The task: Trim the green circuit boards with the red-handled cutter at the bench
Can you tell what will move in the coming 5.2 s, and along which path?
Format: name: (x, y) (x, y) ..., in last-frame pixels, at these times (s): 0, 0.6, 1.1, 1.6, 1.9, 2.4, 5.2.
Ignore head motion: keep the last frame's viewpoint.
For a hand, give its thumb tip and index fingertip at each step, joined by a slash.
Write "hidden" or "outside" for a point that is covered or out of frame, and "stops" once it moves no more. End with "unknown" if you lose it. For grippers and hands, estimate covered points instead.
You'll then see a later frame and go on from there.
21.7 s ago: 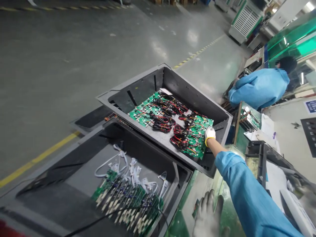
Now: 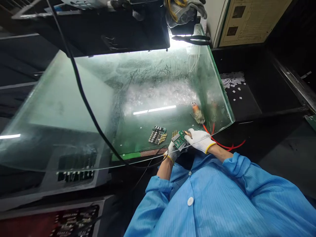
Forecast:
right hand: (186, 136)/(190, 135) (184, 141)/(188, 139) (185, 140)/(189, 139) (184, 141)/(189, 139) (185, 141)/(189, 139) (186, 141)/(190, 140) (188, 131)/(189, 117)

